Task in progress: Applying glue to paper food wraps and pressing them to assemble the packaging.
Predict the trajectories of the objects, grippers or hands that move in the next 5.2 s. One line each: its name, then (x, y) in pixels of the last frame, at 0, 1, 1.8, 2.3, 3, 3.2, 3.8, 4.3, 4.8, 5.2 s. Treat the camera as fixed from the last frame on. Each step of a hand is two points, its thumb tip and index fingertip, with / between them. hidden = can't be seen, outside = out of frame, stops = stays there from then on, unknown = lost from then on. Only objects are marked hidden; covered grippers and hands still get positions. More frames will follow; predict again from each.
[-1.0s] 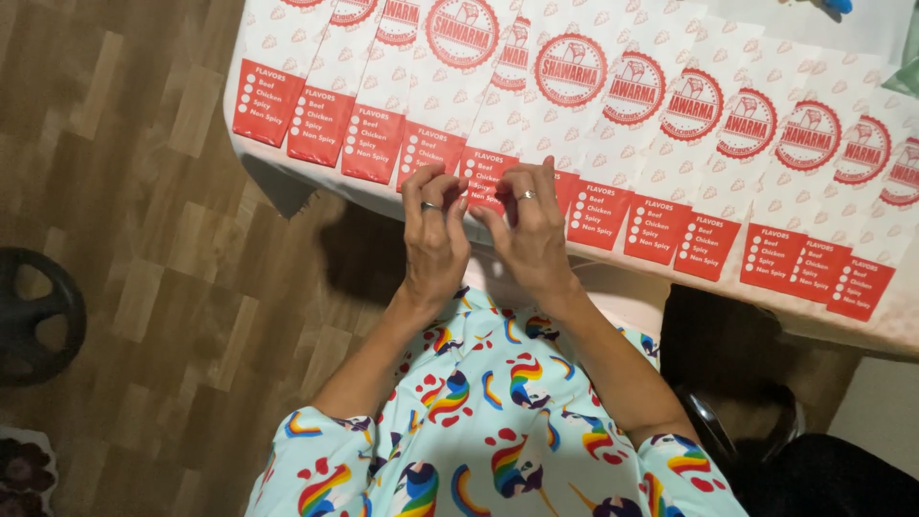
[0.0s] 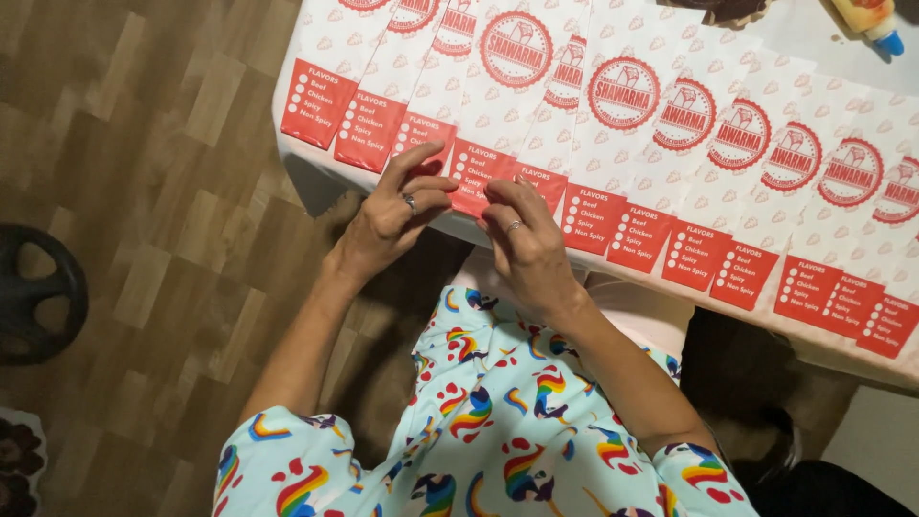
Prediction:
left hand: (449, 203)/(452, 200) (443, 189)/(443, 176) (447, 188)/(452, 174) (394, 187)/(390, 162) (392, 174)/(386, 177) (399, 173)/(383, 169) (417, 175)/(380, 147) (386, 165)/(384, 150) (336, 162)/(322, 132) (325, 162)/(323, 151)
right hand: (476, 219)/(484, 214) (484, 200)/(492, 188) (488, 206)/(494, 191) (416, 199)/(421, 178) (420, 189)/(431, 195) (420, 185)/(431, 186) (426, 186)/(429, 166) (424, 185)/(431, 169) (355, 177)/(359, 151) (357, 179)/(365, 172)

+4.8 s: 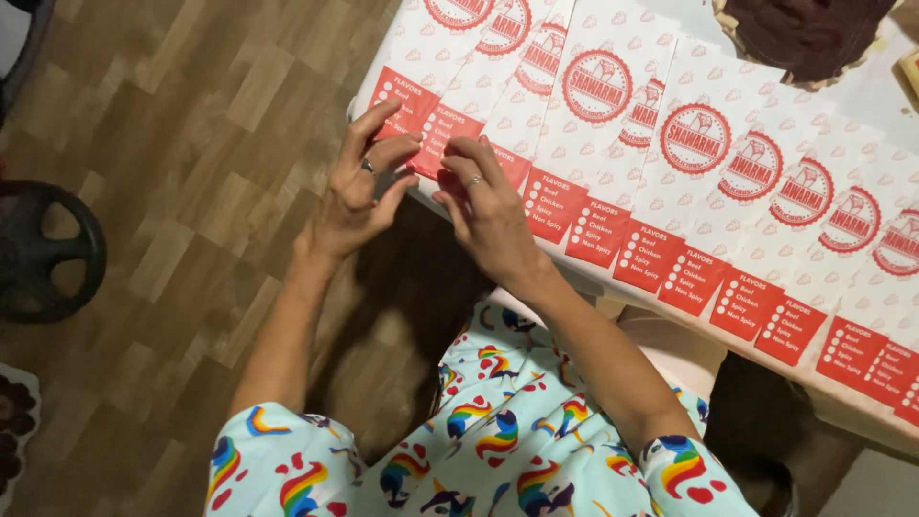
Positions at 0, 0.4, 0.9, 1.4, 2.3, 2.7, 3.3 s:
left hand: (420, 173)/(415, 143) (414, 172)/(413, 161) (414, 158)/(406, 162) (408, 157)/(396, 144) (361, 147)/(359, 115) (363, 138)/(365, 120) (368, 132)/(364, 126)
right hand: (435, 189)/(444, 165) (434, 190)/(444, 184) (450, 176)/(452, 185) (443, 173)/(448, 156) (421, 160)/(415, 138) (391, 157)/(396, 147) (395, 149)/(401, 158)

